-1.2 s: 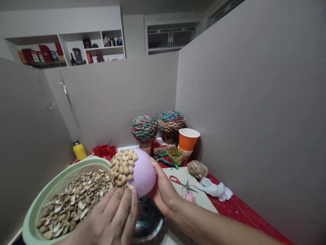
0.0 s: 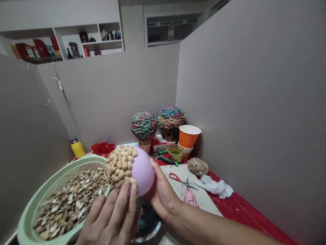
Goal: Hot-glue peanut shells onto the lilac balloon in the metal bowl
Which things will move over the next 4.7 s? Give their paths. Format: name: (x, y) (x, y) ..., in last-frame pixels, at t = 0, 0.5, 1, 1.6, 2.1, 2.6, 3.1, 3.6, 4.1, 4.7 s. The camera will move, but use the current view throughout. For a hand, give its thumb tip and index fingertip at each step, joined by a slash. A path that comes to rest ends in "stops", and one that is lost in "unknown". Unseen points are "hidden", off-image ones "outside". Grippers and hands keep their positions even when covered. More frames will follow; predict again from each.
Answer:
lilac balloon partly covered with peanut shells: (131, 171) (131, 173) (128, 185) (133, 201) (135, 201) (135, 200) (136, 201) (135, 201) (135, 201) (138, 202)
peanut shell: (131, 181) (134, 180) (132, 187) (142, 203) stops
left hand: (131, 207)/(135, 191) (129, 222)/(132, 199) (116, 178)/(112, 159) (129, 183)/(127, 171) (131, 183)/(130, 172) (132, 184)/(131, 173) (132, 185)/(130, 173) (132, 186)/(130, 173) (131, 185)/(130, 173) (128, 180)/(127, 169)
right hand: (149, 159)/(137, 159) (148, 159)/(134, 161) (143, 162)/(129, 174) (149, 181)/(147, 183) (152, 211)/(146, 211) (150, 208)/(143, 209) (151, 208)/(144, 205) (148, 205)/(141, 204) (150, 206)/(143, 203) (164, 171)/(162, 158)

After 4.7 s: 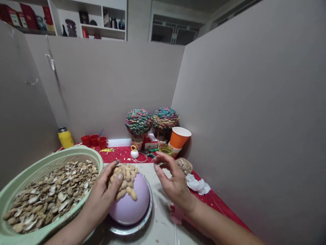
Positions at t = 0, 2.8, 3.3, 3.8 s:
lilac balloon partly covered with peanut shells: (129, 195) (124, 187) (123, 188) (120, 192)
peanut shell: (132, 194) (121, 185) (121, 186) (113, 186)
left hand: (120, 173)/(119, 162) (118, 213)/(128, 206) (117, 216)/(128, 205) (116, 241)/(121, 227)

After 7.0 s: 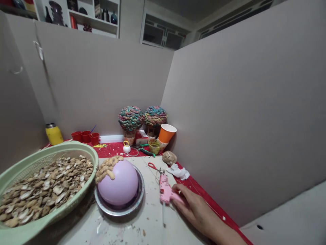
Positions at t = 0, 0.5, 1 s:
pink hot glue gun: (167, 191) (200, 186) (204, 155)
red-handled scissors: (156, 169) (156, 169) (179, 238)
right hand: (175, 198)/(171, 192) (191, 188)/(184, 181) (191, 155)/(187, 159)

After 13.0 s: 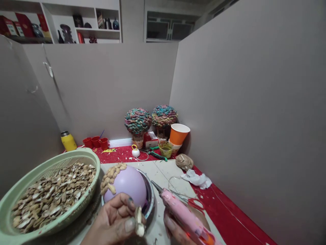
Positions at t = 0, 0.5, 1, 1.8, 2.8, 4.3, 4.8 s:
pink hot glue gun: (184, 215) hidden hidden outside outside outside outside
peanut shell: (140, 222) (128, 219) (117, 216) (126, 229) (126, 231) stops

